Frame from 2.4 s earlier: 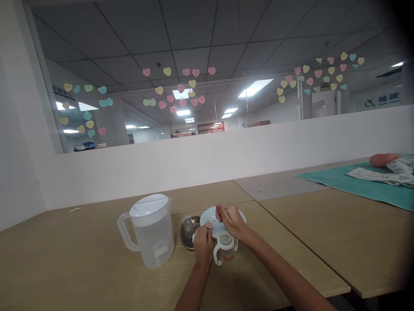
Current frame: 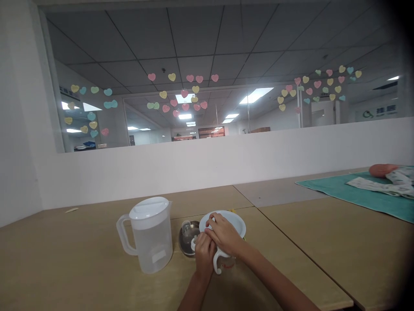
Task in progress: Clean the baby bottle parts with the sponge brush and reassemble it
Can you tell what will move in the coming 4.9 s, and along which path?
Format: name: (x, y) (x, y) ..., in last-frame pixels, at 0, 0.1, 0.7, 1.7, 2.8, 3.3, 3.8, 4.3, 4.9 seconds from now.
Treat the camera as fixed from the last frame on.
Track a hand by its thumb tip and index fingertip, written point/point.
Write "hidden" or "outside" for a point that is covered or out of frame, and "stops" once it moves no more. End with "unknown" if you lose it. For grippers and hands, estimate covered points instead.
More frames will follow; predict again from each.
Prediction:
clear bottle nipple with straw: (208, 230) (211, 229) (213, 235) (214, 235) hidden hidden (218, 207) (222, 238) (226, 247)
white bottle collar ring: hidden hidden hidden hidden hidden hidden hidden (195, 231) (210, 227)
thin wire straw brush: hidden hidden hidden (235, 196) (221, 230) (228, 221) stops
left hand: (213, 237)/(217, 237) (212, 236)/(217, 238) (214, 238)/(217, 242) (213, 237)/(216, 239) (202, 235)/(205, 233) (196, 244)/(200, 237) (196, 242)/(198, 234) (191, 233)/(192, 226) (202, 234)/(206, 228)
right hand: (207, 228)/(207, 227) (210, 227)/(211, 225) (213, 225)/(220, 231) (239, 199)/(244, 212) (227, 227)/(226, 230) (221, 227)/(221, 231) (217, 208)/(217, 213) (221, 240)/(218, 237) (221, 219)/(217, 220)

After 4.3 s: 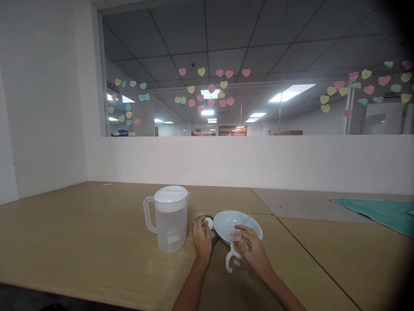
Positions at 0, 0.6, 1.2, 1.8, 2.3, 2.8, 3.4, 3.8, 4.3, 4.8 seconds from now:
clear bottle nipple with straw: (235, 235) (239, 245) (239, 245) (239, 245) (235, 236) (238, 236) stops
white bottle collar ring: (208, 223) (224, 223) (235, 222) (240, 218) (237, 241) (240, 242) stops
left hand: (205, 223)/(206, 218) (216, 227)/(220, 222) (225, 229)/(230, 229) (224, 229)/(229, 224) (234, 249)/(232, 245) (244, 263)/(240, 245) (230, 251)/(236, 247) stops
right hand: (235, 237)/(232, 234) (237, 217)/(232, 217) (231, 218)/(228, 216) (237, 218)/(239, 213) (235, 244)/(234, 228) (242, 245)/(239, 234) (243, 244)/(240, 235) (241, 244)/(242, 237) (243, 235)/(236, 236) (242, 233)/(236, 242)

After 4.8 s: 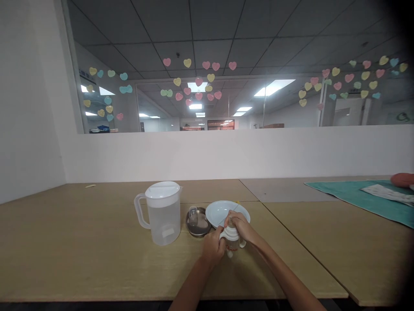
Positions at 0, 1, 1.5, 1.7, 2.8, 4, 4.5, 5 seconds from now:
left hand: (221, 238)/(226, 233) (222, 238)/(226, 231) (222, 237)/(225, 232) (222, 238)/(227, 233) (221, 237)/(225, 234) (224, 242)/(227, 235) (231, 243)/(227, 233) (203, 219)/(205, 220)
right hand: (232, 219)/(226, 228) (232, 222)/(229, 225) (233, 223)/(229, 228) (235, 222)/(228, 226) (229, 230)/(230, 223) (232, 237)/(235, 221) stops

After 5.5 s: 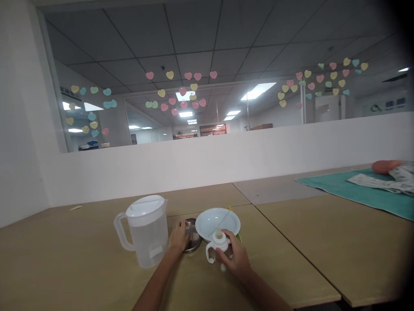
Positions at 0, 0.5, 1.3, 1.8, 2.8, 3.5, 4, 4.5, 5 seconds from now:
clear dome bottle cap: (187, 227) (212, 227) (217, 235) stops
left hand: (186, 236)/(187, 226) (217, 233)/(216, 217) (222, 243)/(216, 224) (221, 244)/(213, 225) (215, 242)/(217, 235) (215, 244)/(217, 234) (218, 249)/(215, 233) (221, 254)/(213, 231) (220, 256)/(209, 230)

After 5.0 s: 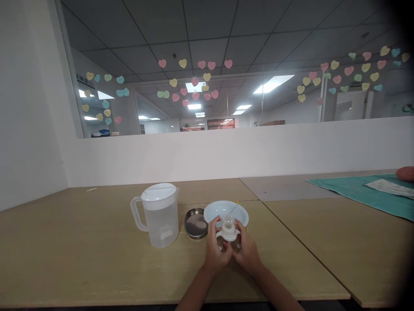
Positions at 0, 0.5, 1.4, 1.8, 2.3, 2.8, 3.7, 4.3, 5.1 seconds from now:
clear dome bottle cap: (228, 223) (226, 221) (227, 219) (227, 218) (238, 215) (235, 216) hidden hidden hidden
left hand: (228, 242)/(218, 218) (228, 241)/(218, 218) (234, 240)/(225, 223) (235, 241)/(224, 223) (234, 242)/(225, 223) (233, 242)/(225, 224) (236, 242)/(228, 226) (232, 238)/(225, 223) (231, 239)/(221, 221)
right hand: (227, 242)/(234, 220) (227, 241)/(236, 222) (220, 216)/(222, 220) (220, 214)/(221, 219) (238, 204)/(240, 204) (232, 216)/(233, 215) (224, 230)/(228, 228) (225, 229)/(222, 210) (225, 229)/(221, 217)

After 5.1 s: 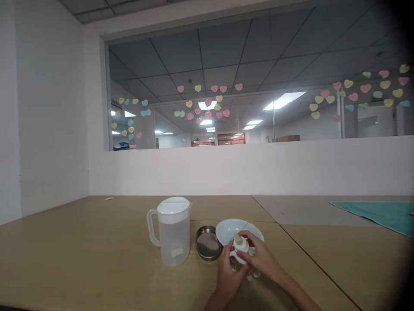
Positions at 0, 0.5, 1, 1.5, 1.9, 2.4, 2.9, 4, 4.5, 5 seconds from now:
translucent plastic pitcher: (174, 232) (174, 232) (174, 232) (174, 232) (174, 232) (174, 232) (174, 232) (174, 232) (175, 231) (185, 223)
clear bottle nipple with straw: (239, 241) (249, 216) (253, 221) (238, 235) (233, 233) hidden hidden (248, 243) stops
white bottle collar ring: (241, 246) (249, 218) (253, 221) (238, 237) (232, 235) hidden hidden (248, 245) stops
clear dome bottle cap: hidden hidden hidden hidden hidden (246, 230) (244, 234) (236, 240) stops
left hand: (247, 263)/(236, 241) (247, 265)/(236, 242) (247, 266)/(239, 244) (248, 264)/(240, 244) (248, 265)/(240, 244) (248, 266)/(239, 245) (249, 266)/(239, 245) (244, 266)/(224, 235) (154, 220)/(150, 216) (177, 194)/(174, 202)
right hand: (241, 250)/(237, 236) (245, 222)/(250, 212) (252, 224)/(254, 217) (237, 242)/(240, 233) (233, 236)/(236, 232) (244, 232)/(247, 233) (249, 239)/(243, 232) (263, 232)/(258, 233) (285, 243)/(279, 243) (283, 244)/(277, 243)

